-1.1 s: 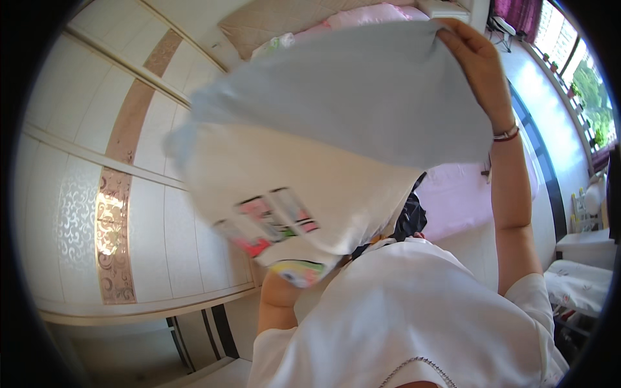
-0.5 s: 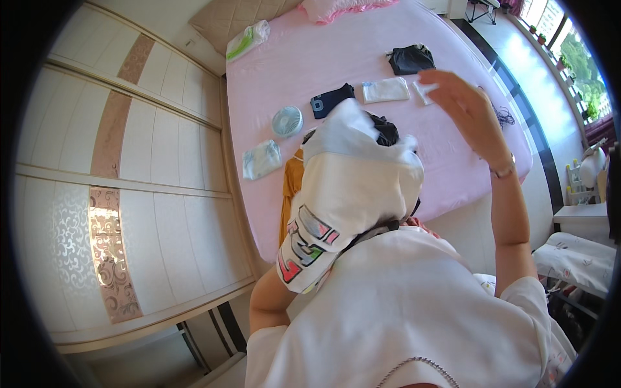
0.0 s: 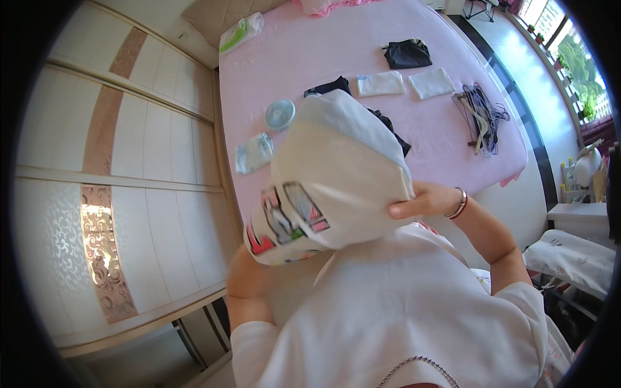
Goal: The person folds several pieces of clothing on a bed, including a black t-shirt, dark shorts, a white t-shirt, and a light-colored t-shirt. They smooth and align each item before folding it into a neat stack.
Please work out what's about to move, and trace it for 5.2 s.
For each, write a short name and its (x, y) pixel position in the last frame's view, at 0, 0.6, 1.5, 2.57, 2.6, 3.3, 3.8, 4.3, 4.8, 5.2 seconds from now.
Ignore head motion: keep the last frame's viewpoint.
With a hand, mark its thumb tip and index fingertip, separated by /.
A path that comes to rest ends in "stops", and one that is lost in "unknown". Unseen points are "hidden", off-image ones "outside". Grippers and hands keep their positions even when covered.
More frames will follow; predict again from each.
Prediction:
white t-shirt with light blue sleeves: (335, 179) (366, 166) (376, 164) (467, 69) (466, 66) (434, 168) (435, 156) (430, 169) (431, 168) (434, 138)
left hand: (312, 160)/(335, 150) (281, 153)/(295, 151) (309, 125)/(309, 121) (424, 58)/(423, 53) (427, 60)/(427, 55) (420, 212)/(418, 209) (410, 175)/(411, 186) (407, 195)/(405, 200) (409, 203)/(405, 204) (403, 131)/(404, 134)
right hand: (391, 213)/(367, 195) (425, 125)/(413, 127) (444, 156)/(443, 123) (500, 79)/(498, 69) (502, 81)/(500, 70) (465, 217)/(462, 206) (463, 165)/(466, 166) (458, 182)/(460, 188) (464, 196)/(467, 196) (464, 132)/(464, 136)

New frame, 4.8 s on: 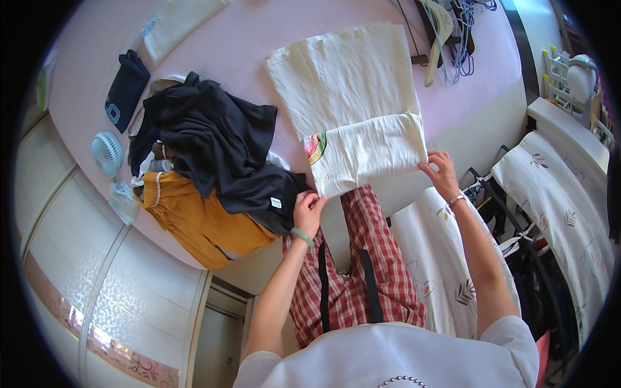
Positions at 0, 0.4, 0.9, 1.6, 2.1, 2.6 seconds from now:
white t-shirt with light blue sleeves: (351, 112) (343, 82) (339, 74) (340, 73) (340, 104) (220, 197)
left hand: (324, 198)/(319, 198) (260, 103)/(268, 99) (332, 77)/(319, 50) (296, 113)/(277, 113) (308, 125)/(300, 122) (198, 231)/(199, 216)
right hand: (419, 165)/(424, 162) (419, 51)/(419, 54) (341, 80)/(335, 50) (395, 70)/(413, 49) (376, 103)/(376, 98) (278, 188)/(278, 173)

